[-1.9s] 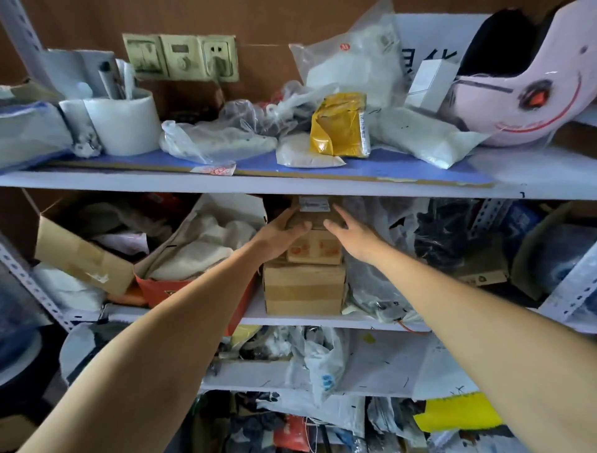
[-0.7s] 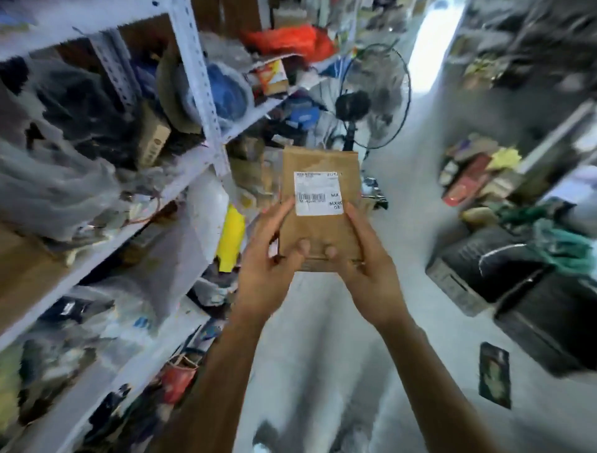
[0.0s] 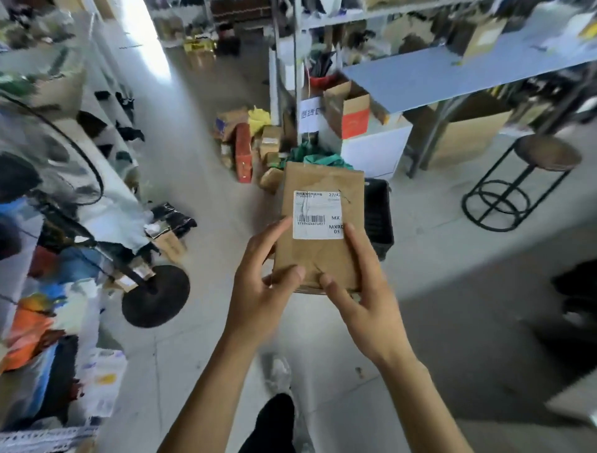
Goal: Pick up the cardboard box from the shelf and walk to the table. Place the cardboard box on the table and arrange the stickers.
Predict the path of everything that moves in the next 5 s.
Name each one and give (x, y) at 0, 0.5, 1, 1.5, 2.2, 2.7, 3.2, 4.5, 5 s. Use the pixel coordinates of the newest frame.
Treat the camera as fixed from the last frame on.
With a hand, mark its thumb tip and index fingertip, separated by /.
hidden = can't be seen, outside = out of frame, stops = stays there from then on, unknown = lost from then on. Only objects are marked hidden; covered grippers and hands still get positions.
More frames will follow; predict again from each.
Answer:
small taped cardboard box with white label: (320, 227) (438, 126) (551, 88) (580, 50) (575, 15) (543, 4) (497, 3) (477, 60) (458, 65)
left hand: (297, 268)/(293, 218) (410, 149)/(417, 118) (525, 103)/(536, 78) (558, 65)/(568, 42) (563, 24)/(568, 6) (539, 10)/outside (498, 9)/outside (494, 67)/(481, 59) (459, 73)/(458, 58)
right hand: (326, 277)/(348, 221) (426, 157)/(461, 125) (543, 107)/(576, 86) (578, 62)/outside (576, 23)/(591, 11) (549, 10)/outside (507, 6)/outside (491, 60)/(482, 55) (473, 65)/(469, 53)

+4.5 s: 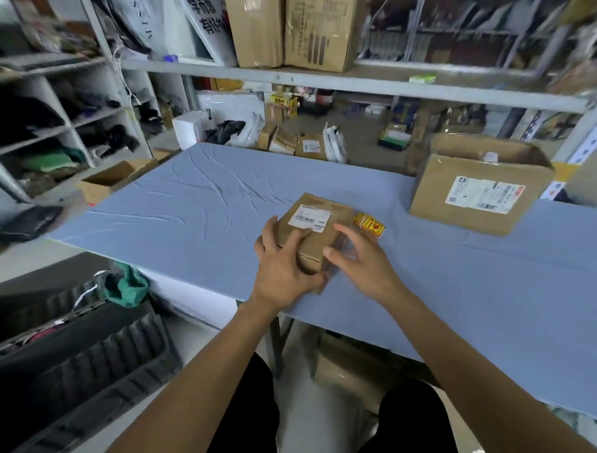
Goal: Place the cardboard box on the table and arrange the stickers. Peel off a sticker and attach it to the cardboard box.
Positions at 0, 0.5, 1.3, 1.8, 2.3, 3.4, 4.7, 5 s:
small taped cardboard box with white label: (314, 231) (297, 218) (293, 209) stops
yellow and red fragile sticker: hidden hidden (374, 227) (372, 225) (375, 229) (364, 264) (328, 265) (328, 264)
left hand: (329, 277)/(309, 231) (264, 236)/(278, 200) (363, 240)/(367, 228) (365, 235)/(361, 221) (362, 241)/(362, 242) (357, 255)/(353, 242) (323, 255)/(323, 252) (323, 254)/(324, 253)
right hand: (325, 251)/(332, 225) (316, 239)/(322, 203) (384, 241)/(394, 223) (377, 231)/(377, 225) (372, 251)/(377, 234) (365, 267)/(361, 259) (330, 253)/(328, 252) (330, 253)/(329, 253)

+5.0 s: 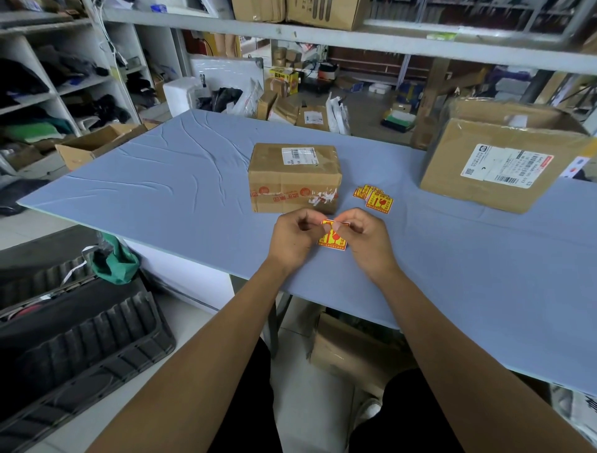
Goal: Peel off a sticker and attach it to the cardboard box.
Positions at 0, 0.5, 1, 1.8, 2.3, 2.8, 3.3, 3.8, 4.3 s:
yellow and red fragile sticker: (333, 236) (332, 236) (332, 239) (326, 236) (329, 221) (333, 223) (328, 211) (321, 196) (325, 193)
white sticker backing paper: hidden hidden hidden hidden (355, 227) (368, 226) (355, 226) (342, 226) (342, 226)
left hand: (327, 226)/(328, 224) (323, 219)/(330, 222) (326, 221)/(325, 223) (319, 216)/(321, 221) (313, 214)/(314, 219) (319, 219)/(316, 218) (315, 204)/(314, 202) (311, 185)/(302, 189) (313, 184)/(307, 188)
right hand: (335, 225)/(334, 224) (337, 218)/(330, 221) (334, 221)/(325, 219) (329, 230)/(322, 223) (370, 232)/(367, 236) (376, 218)/(371, 217) (341, 206)/(346, 220) (329, 188)/(337, 199) (329, 187)/(347, 195)

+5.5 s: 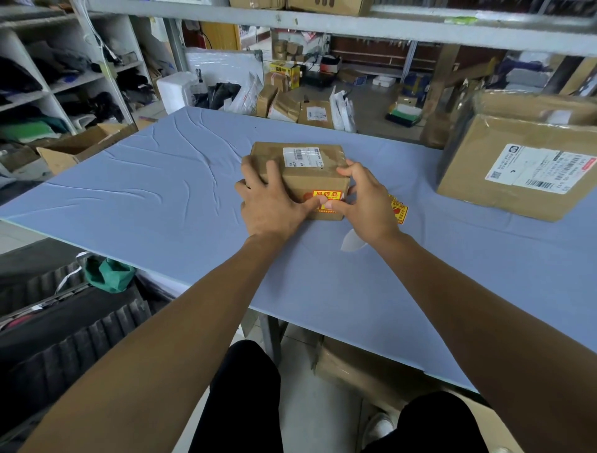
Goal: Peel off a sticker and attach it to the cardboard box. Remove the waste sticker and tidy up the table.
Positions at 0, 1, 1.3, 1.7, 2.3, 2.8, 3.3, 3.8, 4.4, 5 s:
white sticker backing paper: (353, 242) (365, 250) (375, 257) (389, 262) (391, 260) (390, 260) (409, 236) (546, 78) hidden hidden
left hand: (322, 197)/(275, 171) (362, 258)/(359, 246) (361, 250)/(377, 254) (389, 262)/(387, 263) (373, 257)/(384, 266) (387, 263)/(388, 265) (409, 238)/(401, 235) (530, 80)/(529, 74) (501, 89)/(503, 106) (298, 156)/(284, 116)
right hand: (325, 203)/(338, 173) (367, 250)/(372, 256) (381, 269)/(379, 262) (390, 259)/(394, 263) (395, 259)/(398, 258) (388, 264)/(392, 263) (455, 246)/(439, 240) outside outside/(586, 104) (359, 139)/(354, 139)

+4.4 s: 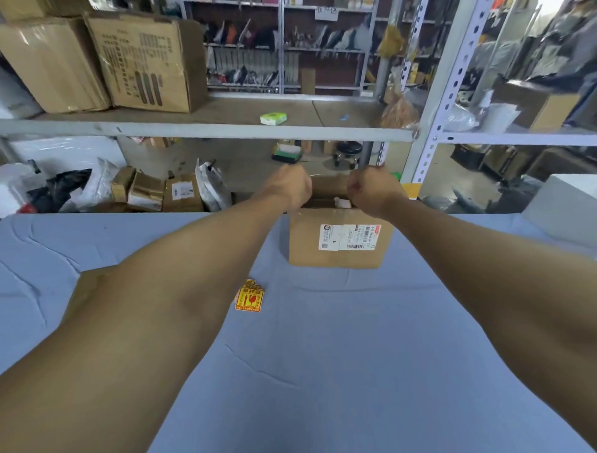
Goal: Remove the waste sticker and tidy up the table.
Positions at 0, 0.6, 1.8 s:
small taped cardboard box with white label: (89, 290) (89, 290) (236, 437)
yellow and red fragile sticker: (170, 320) (170, 320) (291, 392)
left hand: (299, 189)/(306, 200) (116, 300)/(99, 254) (210, 408)/(227, 340)
right hand: (359, 186)/(354, 196) (178, 269)/(177, 265) (290, 399)/(290, 394)

